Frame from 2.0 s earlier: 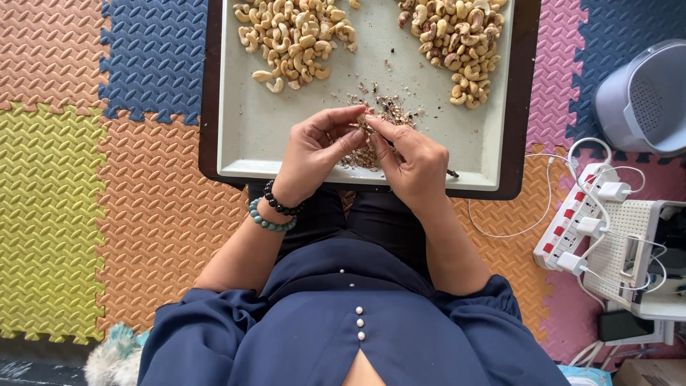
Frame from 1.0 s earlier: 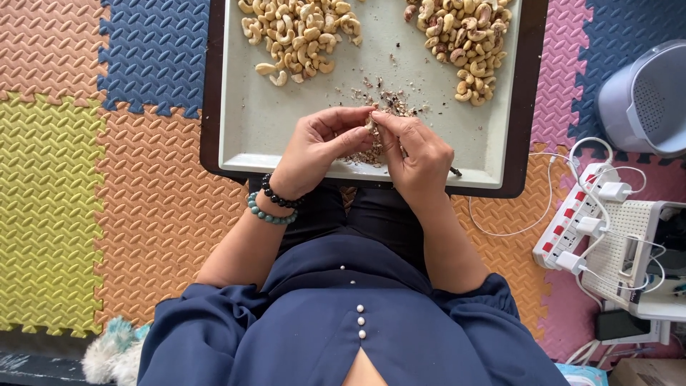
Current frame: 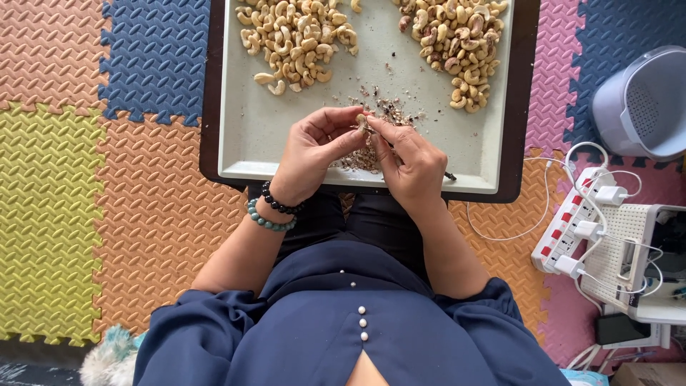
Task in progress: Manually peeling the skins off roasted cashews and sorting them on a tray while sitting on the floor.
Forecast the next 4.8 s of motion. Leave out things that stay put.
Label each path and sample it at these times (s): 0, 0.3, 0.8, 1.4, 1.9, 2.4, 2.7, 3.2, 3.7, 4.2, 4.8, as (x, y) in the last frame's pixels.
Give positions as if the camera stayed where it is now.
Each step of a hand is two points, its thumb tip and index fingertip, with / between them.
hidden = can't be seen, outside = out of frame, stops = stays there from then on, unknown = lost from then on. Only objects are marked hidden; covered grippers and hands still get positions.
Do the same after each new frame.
pale cashew nut: (362, 122) (366, 129) (368, 134) (370, 142) (367, 139) (361, 127) (359, 127) (357, 126) (358, 126) (360, 130) (364, 138)
left hand: (361, 133)/(357, 111) (365, 139)/(365, 116) (364, 142)/(366, 121) (363, 150)/(367, 129) (363, 148)/(365, 126) (363, 139)/(358, 117) (362, 138)/(359, 117) (359, 138)/(354, 117) (358, 138)/(355, 118) (361, 141)/(359, 118) (360, 147)/(365, 124)
right hand: (376, 134)/(368, 123) (376, 132)/(369, 123) (375, 136)/(369, 130) (380, 140)/(375, 135) (384, 137)/(375, 131) (375, 140)/(367, 128) (372, 139)/(363, 131) (373, 140)/(365, 130) stops

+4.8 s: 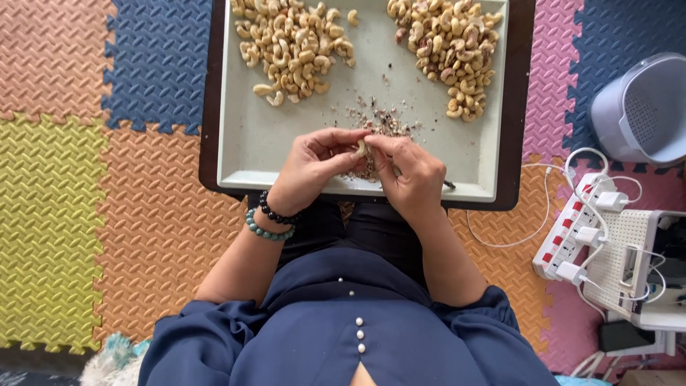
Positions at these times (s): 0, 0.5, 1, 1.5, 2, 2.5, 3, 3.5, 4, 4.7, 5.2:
pale cashew nut: (361, 147) (359, 143) (361, 145) (357, 134) (360, 133) (359, 124) (360, 135) (362, 135) (358, 132) (361, 133) (367, 132)
left hand: (358, 156)/(363, 133) (356, 152)/(360, 128) (355, 152)/(361, 131) (358, 146)/(356, 122) (362, 146)/(360, 122) (348, 129)/(352, 113) (360, 148)/(363, 119) (359, 146)/(363, 125) (348, 129)/(359, 120) (349, 126)/(360, 117) (353, 124)/(365, 117)

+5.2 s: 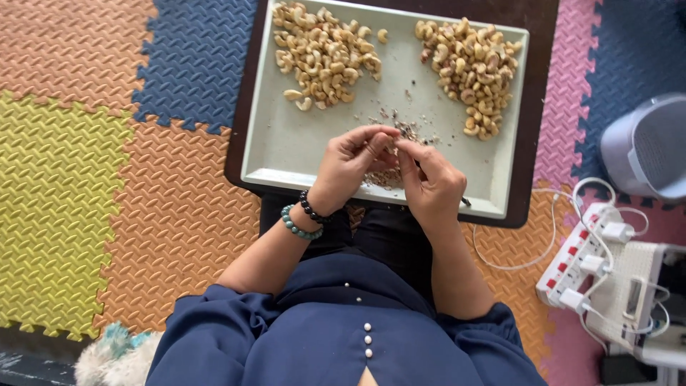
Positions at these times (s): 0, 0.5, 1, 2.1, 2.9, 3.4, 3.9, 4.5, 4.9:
small black-handled peeling knife: (428, 175) (430, 177) (432, 178) (432, 177) (435, 173) (438, 177) stops
left hand: (380, 135)/(391, 129) (377, 135)/(388, 133) (380, 139)/(389, 137) (382, 137)/(388, 141) (393, 152)/(391, 132) (395, 162)/(393, 135) stops

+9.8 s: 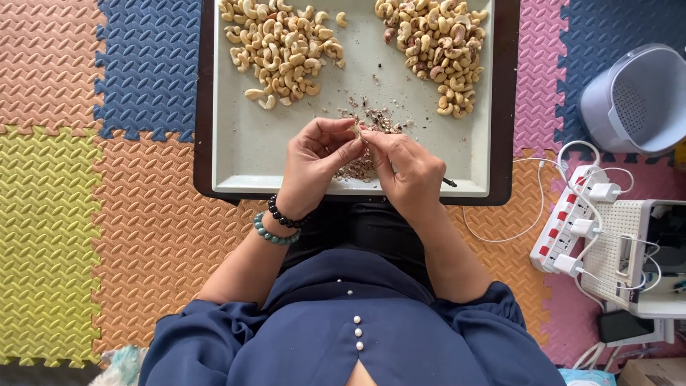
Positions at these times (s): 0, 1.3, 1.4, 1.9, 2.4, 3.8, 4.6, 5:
small black-handled peeling knife: (406, 162) (408, 160) (408, 158) (409, 158) (404, 158) (405, 157) (408, 156) (445, 158)
left hand: (354, 142)/(347, 123) (361, 147)/(359, 126) (360, 147)/(360, 126) (359, 145)/(357, 124) (353, 137)/(349, 119) (357, 145)/(359, 124) (352, 140)/(359, 121) (308, 77)/(312, 52)
right hand: (370, 142)/(362, 135) (370, 137)/(366, 132) (374, 138)/(370, 132) (375, 137)/(368, 130) (367, 139)/(360, 129) (371, 137)/(367, 130) (373, 134)/(366, 127) (415, 138)/(412, 125)

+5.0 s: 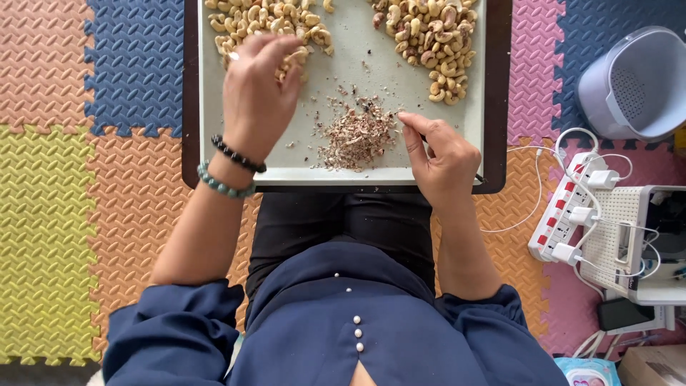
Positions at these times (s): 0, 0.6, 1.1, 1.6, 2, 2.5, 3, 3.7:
small black-handled peeling knife: (438, 148) (437, 149) (444, 143) (417, 147) (415, 152) (409, 152) (405, 154) (403, 156)
cashew nut with brown skin patches: hidden hidden (393, 84) (375, 117) (374, 127) (365, 128) (361, 129) (360, 133)
left hand: (295, 67)/(298, 40) (392, 44)/(389, 52) (386, 90)/(399, 72) (373, 130)/(373, 103) (375, 142)/(375, 111) (367, 140)/(366, 116) (364, 142)/(362, 121) (358, 148)/(363, 126)
right hand: (407, 128)/(404, 115) (405, 129)/(401, 117) (417, 118)/(418, 98) (387, 125)/(383, 110) (383, 132)/(380, 118) (373, 137)/(367, 121) (370, 140)/(362, 125) (367, 146)/(366, 133)

